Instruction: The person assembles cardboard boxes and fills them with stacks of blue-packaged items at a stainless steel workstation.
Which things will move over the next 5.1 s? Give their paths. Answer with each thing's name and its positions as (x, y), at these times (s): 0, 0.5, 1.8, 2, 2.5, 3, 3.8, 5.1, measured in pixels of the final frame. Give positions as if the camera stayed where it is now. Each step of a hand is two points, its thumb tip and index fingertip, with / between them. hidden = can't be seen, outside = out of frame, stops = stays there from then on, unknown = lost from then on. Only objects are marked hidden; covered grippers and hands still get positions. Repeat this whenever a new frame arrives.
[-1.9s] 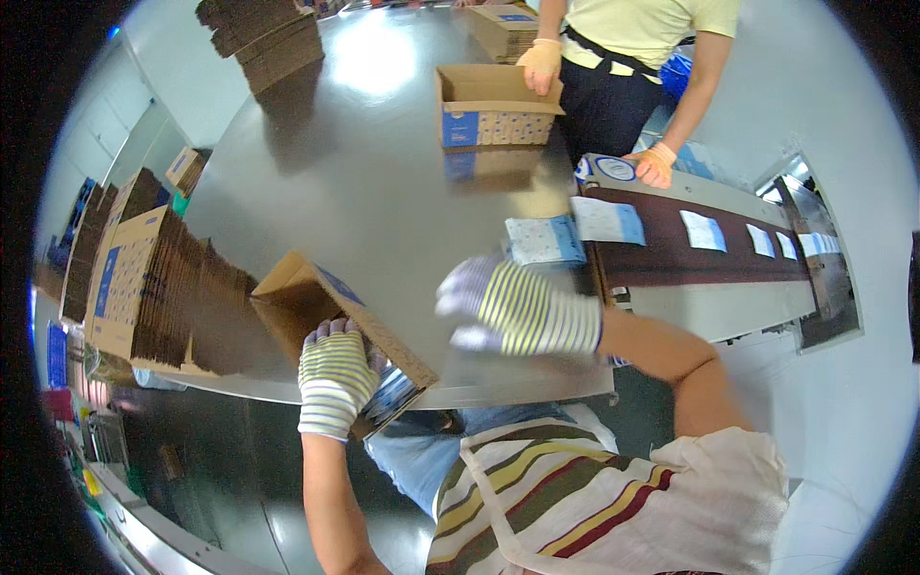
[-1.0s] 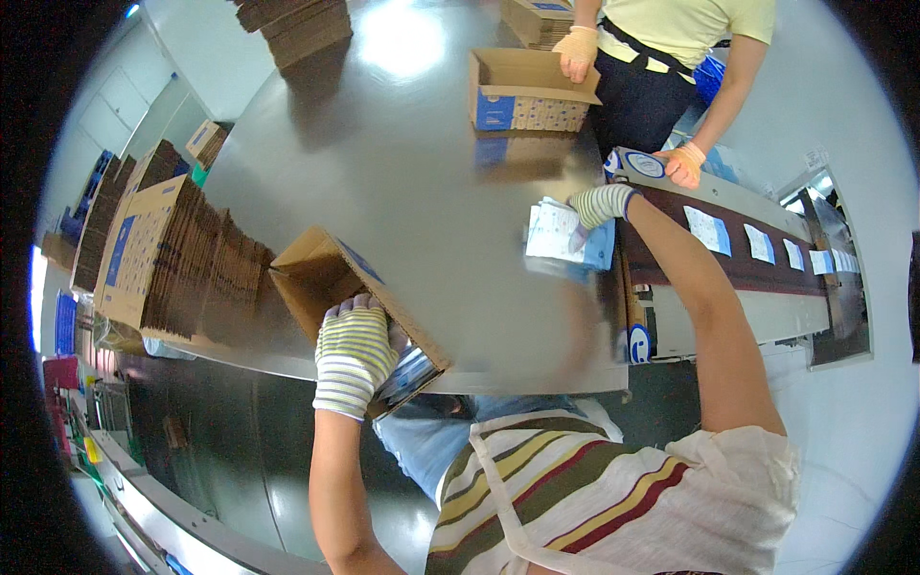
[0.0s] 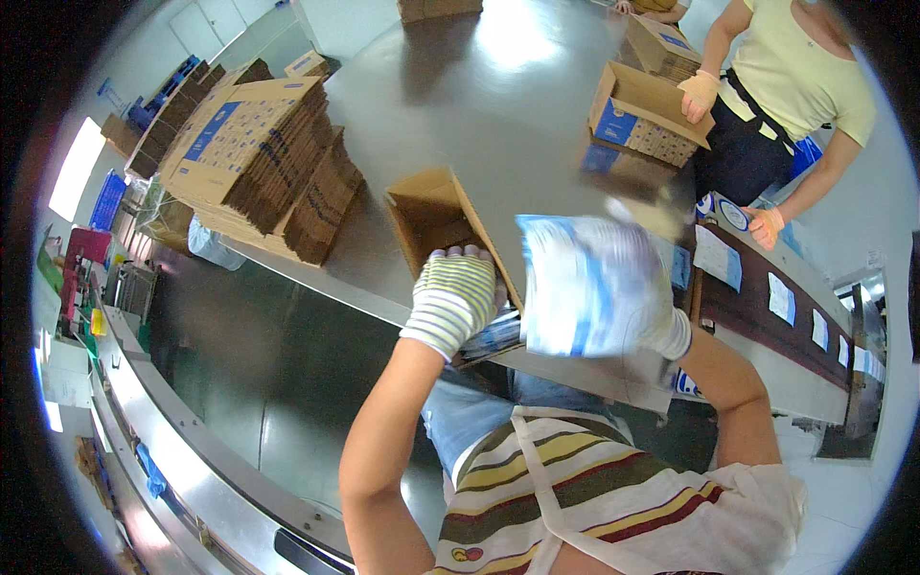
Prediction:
brown cardboard box with blue print: (453, 259) (462, 260) outside outside hidden hidden hidden hidden
brown cardboard box with blue print: (237, 137) (237, 137) (237, 137) (238, 143) (279, 147) (518, 228) (512, 260) (492, 265)
stack of blue and white packets: (586, 285) (437, 227) hidden hidden hidden hidden hidden hidden
left hand: (495, 285)/(473, 262) (501, 286)/(481, 266) (333, 122)/(334, 80) (310, 119)/(310, 88) (287, 221)/(248, 142) (370, 306)/(350, 291) (405, 308)/(369, 277) (483, 321)/(449, 308)
right hand: (629, 244)/(589, 235) (463, 219)/(475, 130) (532, 256)/(538, 224) (536, 259)/(539, 228) (545, 247)/(546, 224) (645, 186)/(626, 171) (596, 186)/(600, 162) (539, 303)/(550, 255)

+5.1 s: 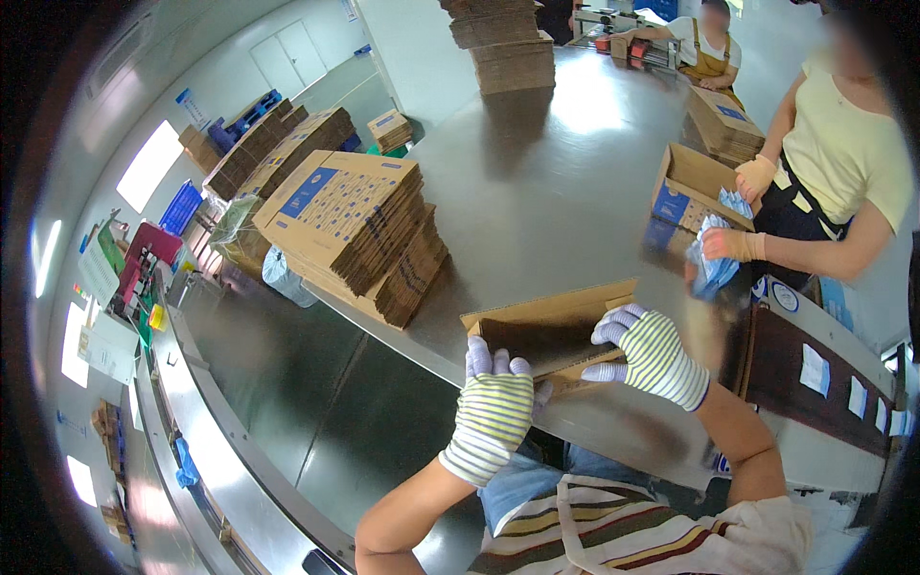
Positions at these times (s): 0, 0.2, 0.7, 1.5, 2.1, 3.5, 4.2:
brown cardboard box with blue print: (553, 339) (554, 340) (544, 340) (537, 365) (538, 332) (534, 335) (543, 336)
left hand: (542, 388)/(514, 373) (552, 367)/(532, 364) (564, 376)/(547, 338) (521, 426)/(525, 417) (512, 428)/(498, 401) (526, 393)/(517, 393) (534, 391)/(524, 392)
right hand: (590, 376)/(604, 335) (597, 363)/(605, 336) (593, 329)/(597, 302) (528, 386)/(531, 361) (534, 335)/(540, 330) (548, 318)/(541, 324) (559, 317)/(552, 323)

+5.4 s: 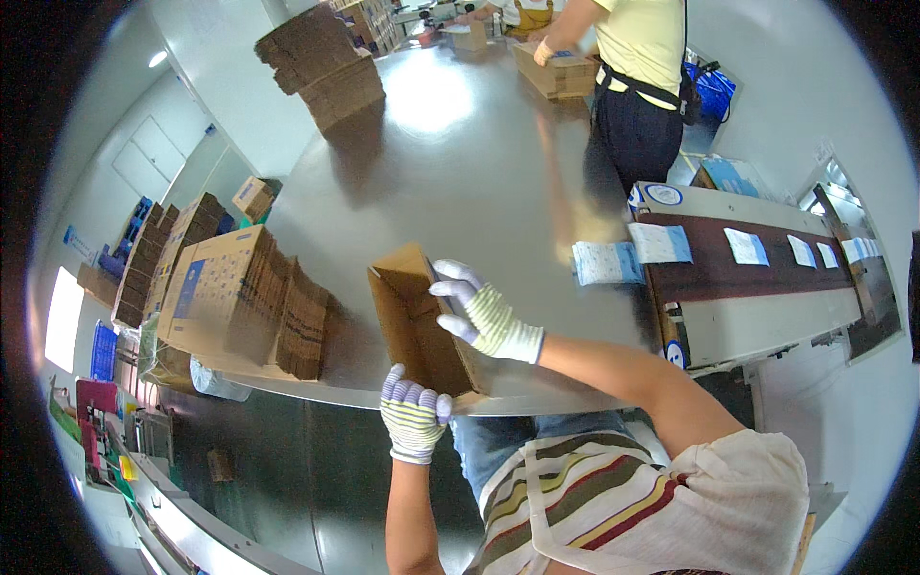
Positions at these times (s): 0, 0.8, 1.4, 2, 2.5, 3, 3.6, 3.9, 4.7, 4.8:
brown cardboard box with blue print: (424, 328) (418, 324) (419, 322) (412, 324) (422, 326) (400, 340) (409, 327) (405, 333) (405, 337) (428, 342)
stack of blue and white packets: (608, 263) (608, 263) (565, 324) (428, 338) (453, 364) (465, 384) hidden hidden hidden hidden
stack of blue and white packets: hidden hidden hidden (593, 267) (593, 267) (593, 267) (593, 267) (593, 267) (418, 262) (379, 302)
left hand: (443, 394)/(432, 402) (433, 399)/(424, 409) (448, 382)/(440, 390) (467, 391)/(451, 388) (432, 326)/(432, 324) (464, 356)/(448, 358) (464, 361)/(448, 357) (462, 364)/(447, 359) (468, 361)/(452, 361) (472, 358)/(455, 357)
right hand: (445, 319)/(443, 295) (629, 245)/(607, 224) (553, 328)/(548, 297) (446, 356)/(424, 322) (474, 395)/(455, 346) (515, 355)/(507, 328) (648, 226)/(646, 215) (642, 230)/(628, 219) (453, 287)/(426, 251) (411, 314)/(385, 289)

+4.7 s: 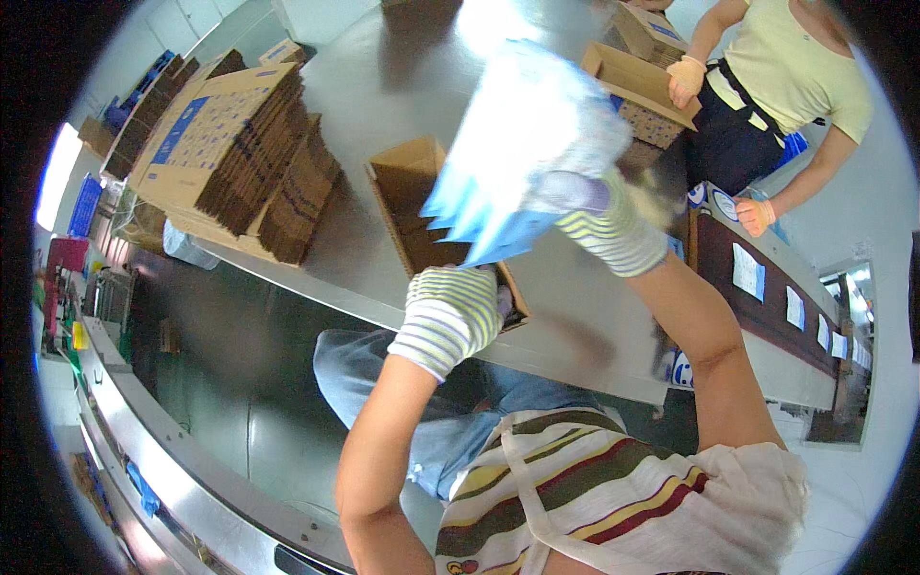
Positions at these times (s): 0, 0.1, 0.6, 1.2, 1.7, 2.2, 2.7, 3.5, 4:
brown cardboard box with blue print: (438, 237) (463, 253) (457, 246) (437, 235) (429, 253) (428, 249) (448, 249) (481, 261) (456, 236)
stack of blue and white packets: (520, 155) (460, 182) (463, 250) (478, 274) (490, 294) (491, 298) (489, 300) (490, 300) hidden
stack of blue and white packets: hidden (665, 244) (665, 244) (665, 244) (665, 244) (665, 244) (633, 284) (423, 187) (439, 200)
left hand: (503, 290)/(482, 283) (508, 288)/(486, 280) (462, 184)/(449, 182) (494, 265)/(470, 242) (482, 275)/(463, 242) (476, 273)/(460, 239) (488, 271)/(466, 243) (499, 266)/(475, 249) (486, 271)/(483, 251)
right hand: (531, 202)/(521, 148) (473, 213)/(451, 172) (488, 260)/(473, 189) (476, 340)/(473, 327) (607, 299)/(609, 270) (698, 230)/(694, 214) (639, 297)/(622, 256) (440, 200)/(439, 137) (481, 349)/(478, 323)

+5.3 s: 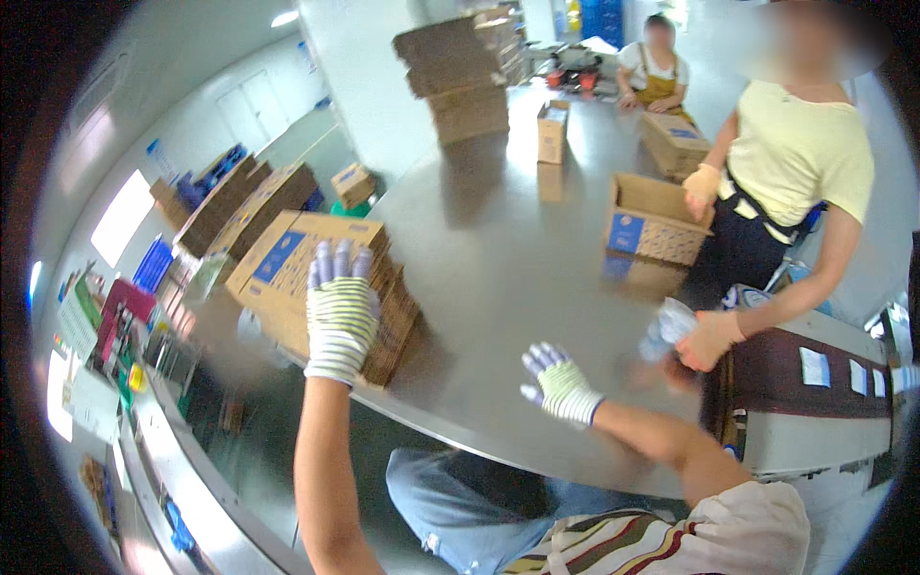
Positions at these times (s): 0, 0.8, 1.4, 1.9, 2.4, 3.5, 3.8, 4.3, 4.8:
brown cardboard box with blue print: (298, 273) (302, 271) (300, 266) (443, 324) (551, 432) (538, 434) (541, 430) (556, 396) (529, 387)
left hand: (367, 298)/(362, 255) (373, 257)/(376, 224) (359, 269)/(362, 246) (416, 461)/(404, 448) (477, 489)/(458, 475) (458, 439)/(435, 429) (447, 424)/(427, 422) (474, 408)/(450, 410) (488, 388)/(445, 377)
right hand: (523, 388)/(528, 352) (523, 421)/(527, 389) (520, 421)/(522, 392) (562, 365)/(558, 349) (646, 324)/(629, 315) (633, 353)/(644, 334) (628, 371)/(644, 346) (623, 366)/(638, 330) (602, 384)/(599, 361)

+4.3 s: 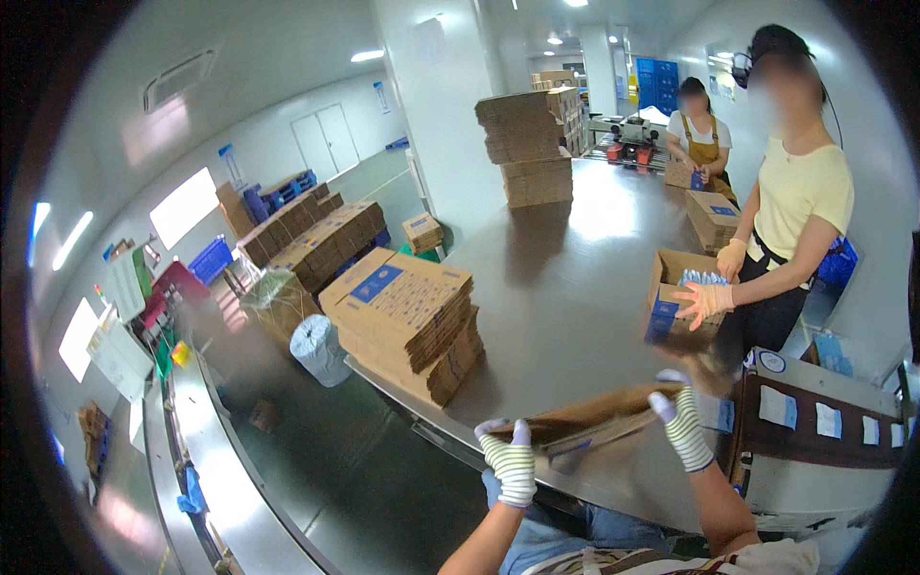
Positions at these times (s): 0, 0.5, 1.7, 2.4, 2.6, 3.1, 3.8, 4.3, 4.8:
brown cardboard box with blue print: (592, 420) (577, 410) (571, 406) (580, 398) (575, 429) (570, 422) (571, 396) (574, 401) (568, 407)
left hand: (525, 421)/(506, 420) (538, 410)/(504, 398) (600, 434)/(583, 406) (582, 444)/(573, 424) (576, 471)/(583, 453) (506, 478)/(501, 431) (568, 474)/(576, 442) (573, 464)/(553, 462) (579, 463)/(560, 463)
right hand: (649, 402)/(665, 375) (630, 410)/(630, 395) (615, 391)/(628, 364) (605, 416)/(618, 376) (579, 454)/(579, 426) (575, 444)/(589, 430) (579, 469)/(585, 424) (598, 459)/(605, 410) (791, 401)/(788, 386)

